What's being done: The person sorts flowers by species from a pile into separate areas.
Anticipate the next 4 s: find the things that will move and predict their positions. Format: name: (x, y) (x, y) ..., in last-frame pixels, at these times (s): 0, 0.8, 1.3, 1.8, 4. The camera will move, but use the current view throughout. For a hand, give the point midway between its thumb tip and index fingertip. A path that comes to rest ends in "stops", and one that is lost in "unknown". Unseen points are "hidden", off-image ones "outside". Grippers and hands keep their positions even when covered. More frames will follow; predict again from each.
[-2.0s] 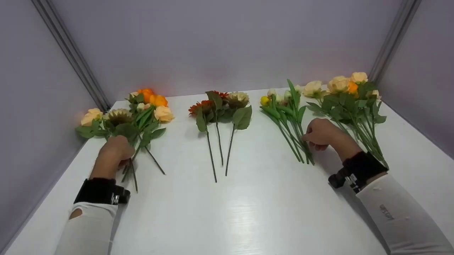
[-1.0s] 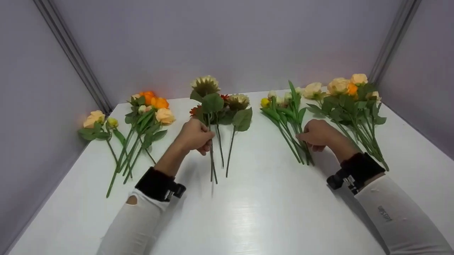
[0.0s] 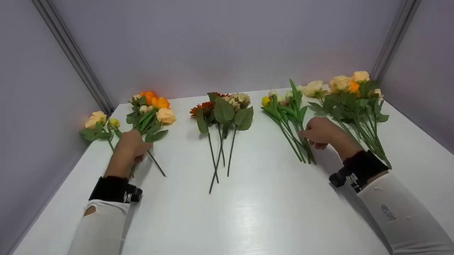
pale pink rosebud: (140, 127) (128, 96) (199, 94) (202, 89) (339, 75)
left hand: (152, 147) (158, 123) (229, 137) (228, 131) unknown
right hand: (302, 137) (291, 135) (242, 162) (255, 158) (286, 118)

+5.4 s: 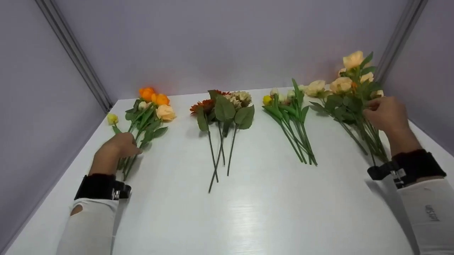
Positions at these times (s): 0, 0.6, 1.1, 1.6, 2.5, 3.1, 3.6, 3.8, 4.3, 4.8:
large peach rose: (362, 92) (365, 107) stops
white tulip: (138, 130) (138, 130) (134, 106) (206, 108) (272, 96) (294, 121) stops
pink tulip: (143, 127) (143, 127) (143, 127) (143, 127) (143, 127) (143, 127) (144, 127) (145, 126) (152, 134) (148, 128)
short-stemmed orange rose: (153, 115) (153, 115) (153, 115) (153, 115) (153, 115) (153, 115) (151, 114) (152, 113) (152, 124) (152, 124)
left hand: (142, 148) (127, 152) (142, 130) (224, 138) (210, 135) (138, 154) (142, 149) (145, 146) (153, 155) (148, 143)
right hand: (362, 107) (369, 122) (363, 115) unknown

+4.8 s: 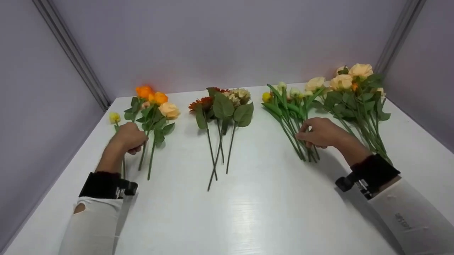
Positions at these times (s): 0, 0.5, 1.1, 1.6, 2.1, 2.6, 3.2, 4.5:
pink tulip: (147, 126) (196, 109) (231, 113) (253, 101) (308, 123) stops
short-stemmed orange rose: (152, 119) (152, 119) (152, 119) (152, 119) (152, 119) (152, 119) (151, 119) (275, 95)
left hand: (147, 141) (217, 140) (246, 159) (200, 130) unknown
right hand: (297, 136) (265, 156) (252, 179) (274, 143) (313, 139) (310, 144) (309, 142) (265, 136)

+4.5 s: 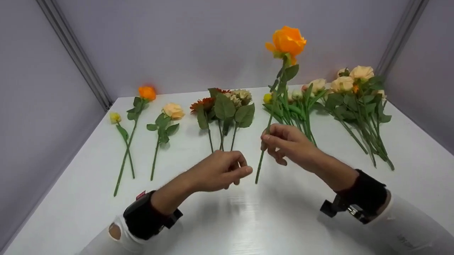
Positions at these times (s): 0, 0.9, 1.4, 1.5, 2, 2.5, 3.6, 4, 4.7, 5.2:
short-stemmed orange rose: (277, 96) (363, 92) (362, 98) (363, 98) (363, 100) (363, 100) (363, 100) hidden hidden hidden
peach rose: (161, 131) (164, 132) (166, 131) (168, 127) (177, 99) (213, 110) (365, 89) (363, 100) stops
yellow tulip: (126, 142) (126, 142) (126, 142) (126, 142) (126, 142) (126, 142) (126, 142) (127, 135) (134, 135) (189, 104)
left hand: (246, 168) (160, 162) (160, 156) (160, 151) (191, 133) (237, 152) (142, 152) (134, 154) (133, 149) (195, 134)
right hand: (266, 137) (375, 119) (369, 118) (370, 117) (301, 125) (243, 178) (368, 116) (373, 123) (369, 121) (293, 131)

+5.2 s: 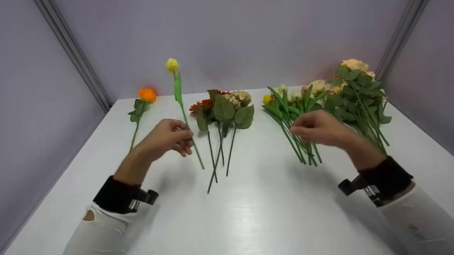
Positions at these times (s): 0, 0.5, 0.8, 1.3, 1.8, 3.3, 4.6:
yellow tulip: (183, 110) (227, 128) (232, 125) (290, 103) (301, 118) stops
long-stemmed orange rose: (136, 128) (136, 128) (136, 128) (136, 128) (140, 131) (237, 118) (233, 128)
left hand: (193, 136) (241, 161) (233, 153) (146, 143) (130, 159) (248, 152) (242, 142)
right hand: (291, 133) (251, 188) (255, 176) (295, 136) (313, 144) (253, 181) (252, 191)

